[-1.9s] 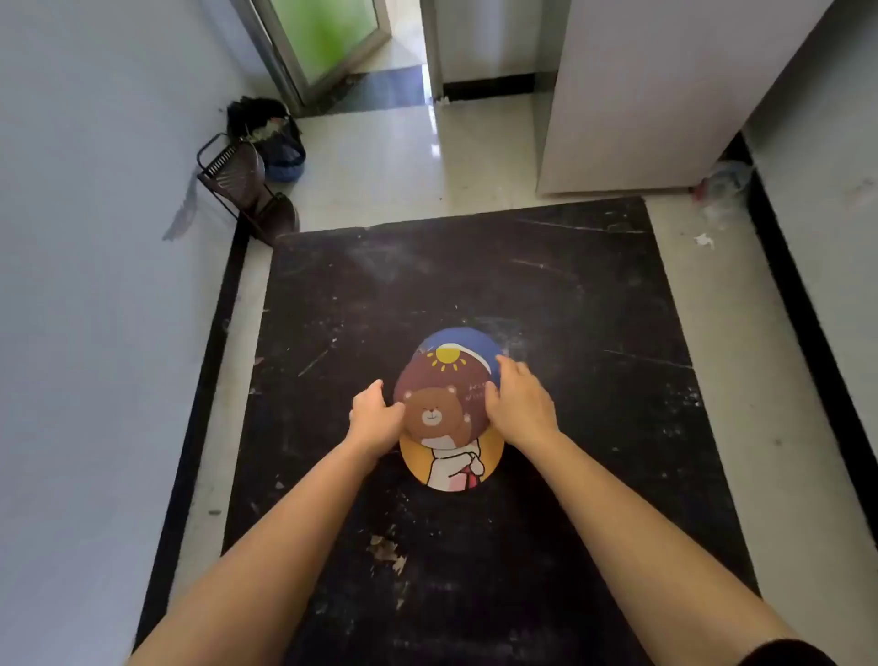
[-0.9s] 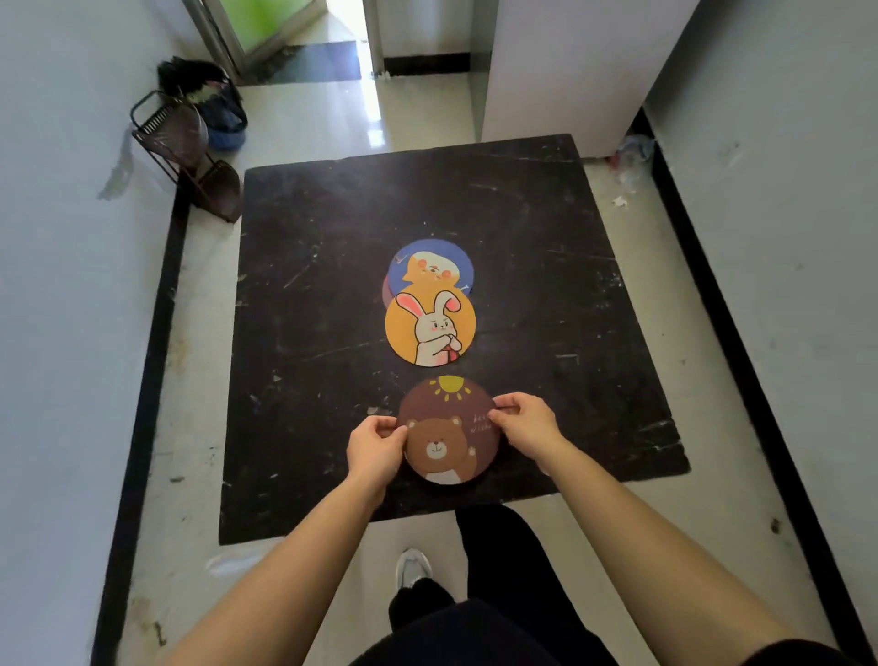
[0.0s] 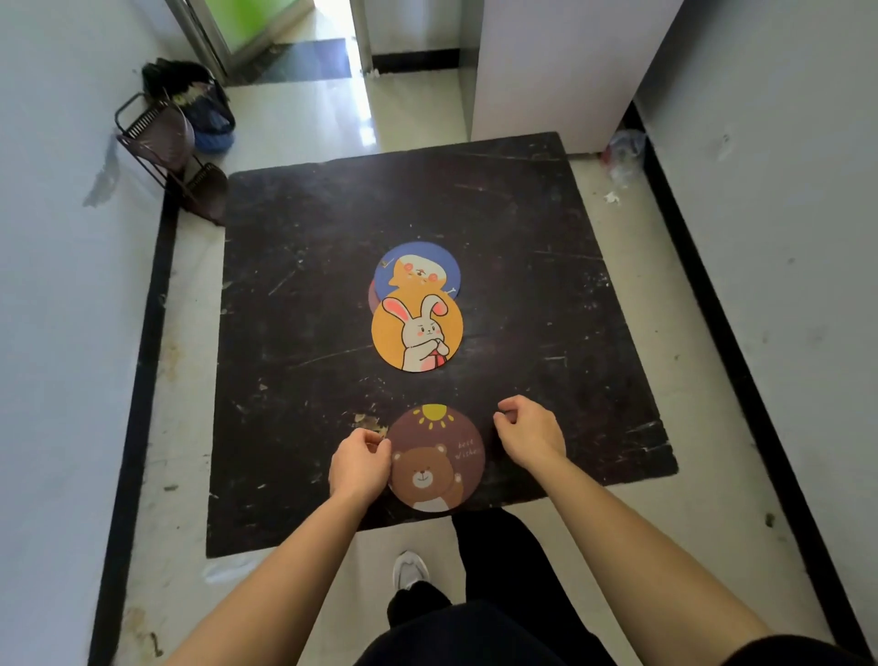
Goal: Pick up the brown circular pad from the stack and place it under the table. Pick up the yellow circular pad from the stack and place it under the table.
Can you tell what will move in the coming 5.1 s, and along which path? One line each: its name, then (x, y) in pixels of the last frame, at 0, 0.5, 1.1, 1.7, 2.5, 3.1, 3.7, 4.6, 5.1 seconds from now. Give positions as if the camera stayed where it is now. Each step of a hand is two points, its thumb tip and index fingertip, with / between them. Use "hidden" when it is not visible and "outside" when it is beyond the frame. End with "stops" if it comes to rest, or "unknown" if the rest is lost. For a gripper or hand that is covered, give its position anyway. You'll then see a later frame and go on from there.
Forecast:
yellow round pad with rabbit: (417, 328) (417, 328) (417, 328) (417, 328) (418, 322) (521, 291) (557, 296) (563, 292) (558, 279)
left hand: (385, 439)/(380, 440) (505, 350)/(483, 313) (723, 260)/(670, 235) (569, 218)/(520, 227) (410, 345)/(393, 380) (521, 322)/(505, 328) (568, 331)/(550, 340) (579, 323)/(552, 337) (528, 251)/(484, 273)
right hand: (498, 411)/(499, 404) (639, 344)/(663, 302) (842, 234)/(851, 190) (642, 145)/(623, 110) (443, 282)/(447, 281) (508, 258)/(500, 264) (552, 259)/(535, 265) (559, 255)/(534, 256) (526, 158)/(492, 131)

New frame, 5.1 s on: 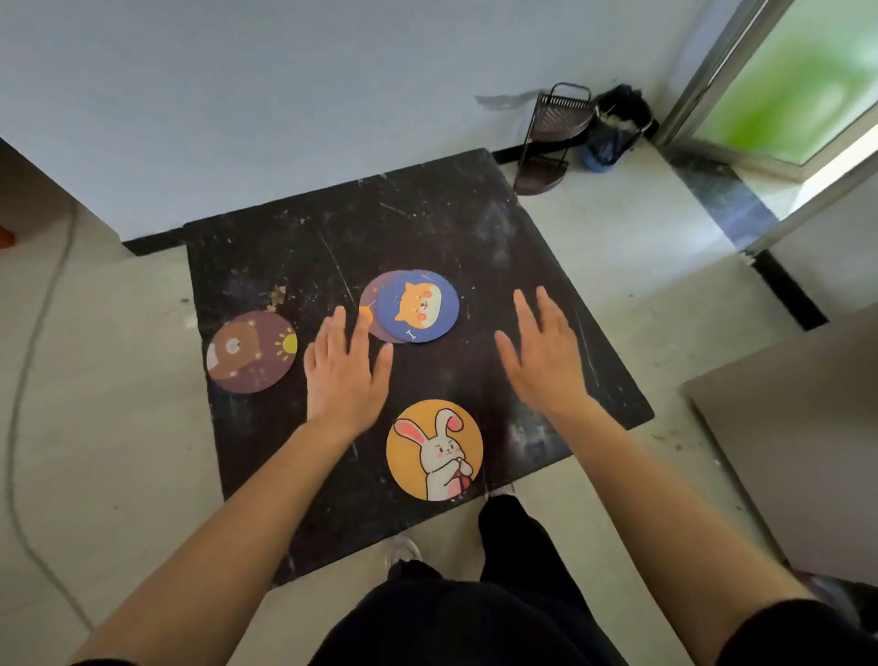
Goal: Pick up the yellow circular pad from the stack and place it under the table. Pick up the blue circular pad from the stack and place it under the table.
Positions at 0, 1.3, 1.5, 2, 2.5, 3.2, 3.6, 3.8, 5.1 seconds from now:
blue round pad with dog: (417, 305) (417, 305) (417, 305) (417, 305) (417, 314) (460, 271) (510, 270) (518, 274) (520, 274)
left hand: (383, 346)/(358, 314) (665, 117)/(620, 93) (621, 87)/(572, 75) (481, 202)/(440, 213) (430, 321)/(417, 356) (485, 291)/(481, 294) (538, 295)/(535, 292) (546, 298)/(543, 297) (503, 153)/(468, 172)
right hand: (502, 330)/(524, 292) (747, 109)/(770, 57) (681, 75)/(693, 23) (489, 127)/(469, 99) (430, 259)/(408, 264) (451, 234)/(444, 241) (500, 236)/(489, 241) (507, 239)/(497, 244) (466, 84)/(426, 51)

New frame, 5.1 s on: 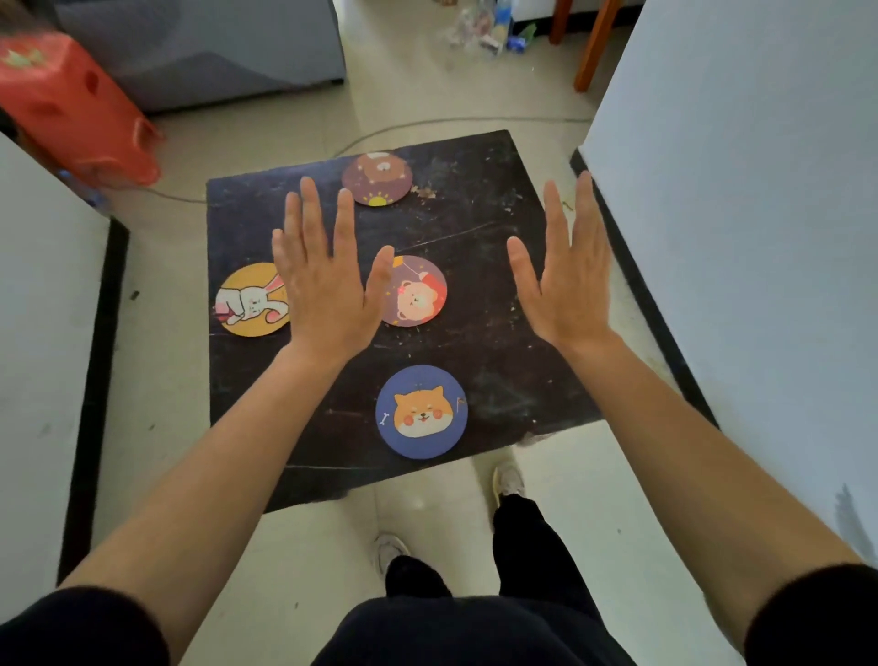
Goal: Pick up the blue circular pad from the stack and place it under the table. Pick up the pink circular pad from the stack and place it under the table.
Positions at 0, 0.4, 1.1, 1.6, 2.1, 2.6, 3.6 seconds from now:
pink round pad with bear and balloon: (410, 290) (410, 290) (410, 290) (410, 290) (410, 290) (425, 273) (521, 251)
left hand: (382, 246)/(341, 194) (538, 216)/(492, 159) (630, 168)/(586, 142) (548, 146)/(496, 147) (441, 281)/(426, 306) (432, 298)/(435, 306) (535, 273)/(525, 291)
right hand: (516, 233)/(552, 183) (635, 195)/(673, 137) (694, 132)/(705, 76) (557, 86)/(539, 45) (434, 218)/(411, 212) (415, 248)/(417, 257) (514, 217)/(495, 221)

